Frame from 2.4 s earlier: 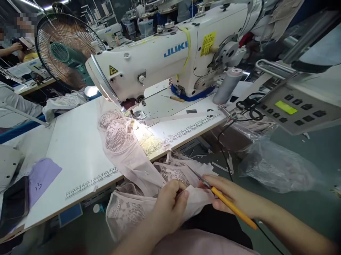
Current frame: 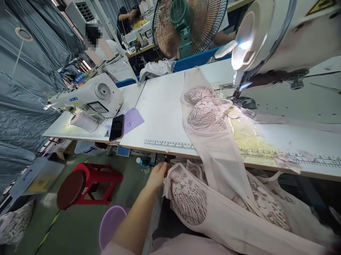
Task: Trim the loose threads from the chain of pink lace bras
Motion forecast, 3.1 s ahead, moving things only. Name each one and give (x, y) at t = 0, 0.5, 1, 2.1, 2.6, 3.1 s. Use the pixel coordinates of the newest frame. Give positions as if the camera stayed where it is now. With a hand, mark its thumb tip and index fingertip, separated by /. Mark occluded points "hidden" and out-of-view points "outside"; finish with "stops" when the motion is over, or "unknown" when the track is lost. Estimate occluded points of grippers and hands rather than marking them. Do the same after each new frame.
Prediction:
pink lace bra: (208, 207) (191, 211) (188, 209) (192, 203) (194, 221) (235, 227)
left hand: (172, 163)/(173, 168) (165, 184)/(169, 183) (162, 178)/(169, 180) (163, 173)/(172, 175) (159, 192)/(164, 194) (208, 209)/(214, 191)

